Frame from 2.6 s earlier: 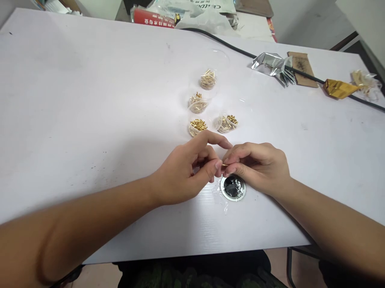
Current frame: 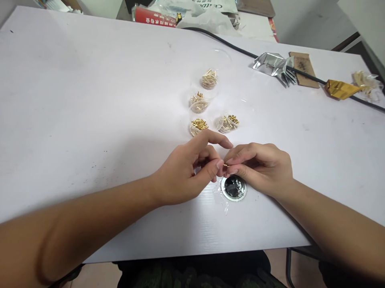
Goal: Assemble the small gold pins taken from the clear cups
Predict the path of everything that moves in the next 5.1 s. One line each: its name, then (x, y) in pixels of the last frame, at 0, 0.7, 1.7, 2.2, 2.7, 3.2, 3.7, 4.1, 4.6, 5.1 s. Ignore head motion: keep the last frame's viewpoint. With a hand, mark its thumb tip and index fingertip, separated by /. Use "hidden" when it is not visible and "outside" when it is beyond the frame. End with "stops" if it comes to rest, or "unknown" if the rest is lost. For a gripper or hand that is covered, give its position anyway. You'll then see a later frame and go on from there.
right hand: (226, 170)/(233, 171) (225, 172)/(231, 172) (224, 172)/(231, 176) (223, 170)/(231, 175) (224, 171)/(231, 175) (223, 171)/(230, 176) stops

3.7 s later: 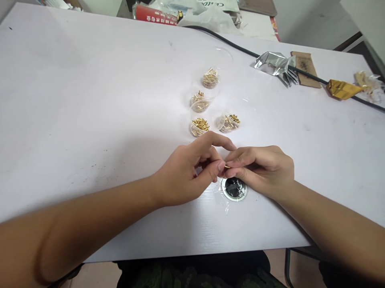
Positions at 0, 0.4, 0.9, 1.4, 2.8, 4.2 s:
left hand: (222, 167)/(231, 152) (221, 166)/(233, 153) (220, 167)/(232, 154) (219, 167)/(233, 157) (219, 172)/(239, 155) (221, 163)/(230, 154)
right hand: (225, 171)/(231, 176) (223, 171)/(231, 177) (222, 171)/(232, 178) (222, 173)/(231, 178) (221, 177)/(231, 182) (237, 167)/(243, 165)

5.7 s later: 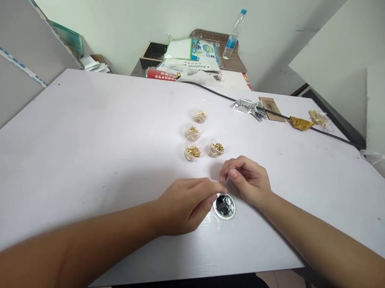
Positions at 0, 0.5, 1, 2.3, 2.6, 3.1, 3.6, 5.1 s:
small gold pin: hidden hidden hidden hidden hidden hidden (231, 124) (229, 175)
left hand: (211, 197)/(225, 195) (198, 125)/(206, 121) (202, 111)/(202, 114) (190, 126)/(193, 127) (191, 125)/(194, 126) (192, 121)/(191, 126) (222, 118)/(210, 119) (228, 170)/(224, 186)

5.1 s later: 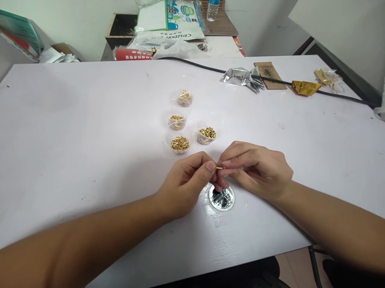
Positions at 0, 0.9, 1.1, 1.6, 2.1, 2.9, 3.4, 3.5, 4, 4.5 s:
left hand: (217, 162)/(215, 182) (219, 163)/(220, 181) (219, 163)/(220, 180) (221, 165)/(221, 181) (224, 168)/(220, 184) (222, 172)/(216, 185) (222, 172)/(216, 185) (222, 173)/(216, 185) (222, 170)/(216, 184) (226, 167)/(216, 181)
right hand: (218, 169)/(226, 173) (217, 174)/(225, 179) (216, 175)/(224, 180) (213, 183)/(224, 181) (218, 185)/(231, 184) (216, 175)/(239, 183) (214, 174)/(237, 183) (214, 175)/(237, 184) (212, 174)/(236, 178) (214, 174)/(225, 173)

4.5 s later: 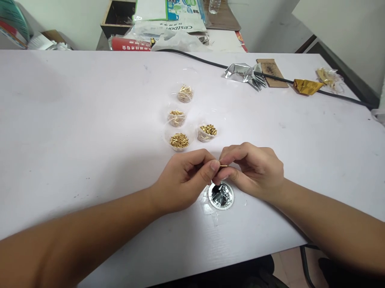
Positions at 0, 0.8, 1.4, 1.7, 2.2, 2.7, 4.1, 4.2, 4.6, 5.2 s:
small gold pin: (223, 166) (223, 166) (223, 168) (223, 167) (225, 171) (223, 170) (221, 164) (220, 164) (217, 161) (216, 159)
left hand: (228, 166)/(216, 180) (227, 166)/(218, 181) (231, 168)/(218, 183) (230, 169)/(218, 183) (226, 168)/(221, 187) (223, 167)/(219, 187) (221, 162)/(216, 181) (223, 162)/(215, 181) (224, 155)/(212, 180) (218, 155)/(212, 175)
right hand: (215, 173)/(227, 172) (228, 167)/(232, 176) (228, 169)/(228, 176) (227, 169)/(228, 176) (230, 171)/(230, 180) (227, 170)/(227, 179) (222, 168)/(225, 179) (221, 167)/(225, 178) (221, 163)/(219, 171) (221, 161)/(218, 167)

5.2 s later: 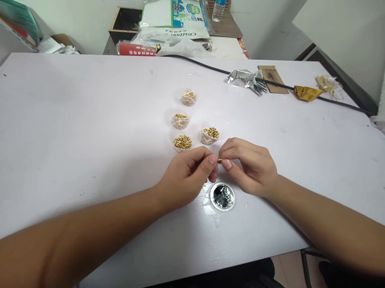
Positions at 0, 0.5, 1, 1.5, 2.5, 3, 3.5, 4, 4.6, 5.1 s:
small gold pin: (220, 160) (221, 161) (221, 162) (219, 161) (219, 161) (219, 160) (219, 160) (226, 165) (230, 173) (228, 173)
left hand: (221, 157)/(215, 176) (220, 160)/(214, 177) (218, 162)/(214, 178) (216, 161)/(213, 177) (216, 162)/(214, 176) (216, 160)/(213, 176) (216, 163)/(214, 174) (222, 168)/(221, 177) (223, 177)/(230, 185) (222, 176)/(229, 187)
right hand: (224, 162)/(221, 168) (223, 162)/(220, 169) (224, 162)/(221, 170) (220, 162)/(218, 170) (218, 163)/(218, 173) (222, 162)/(219, 169) (224, 162)/(220, 167) (229, 165)/(229, 180) (232, 172)/(235, 187) (230, 174)/(233, 188)

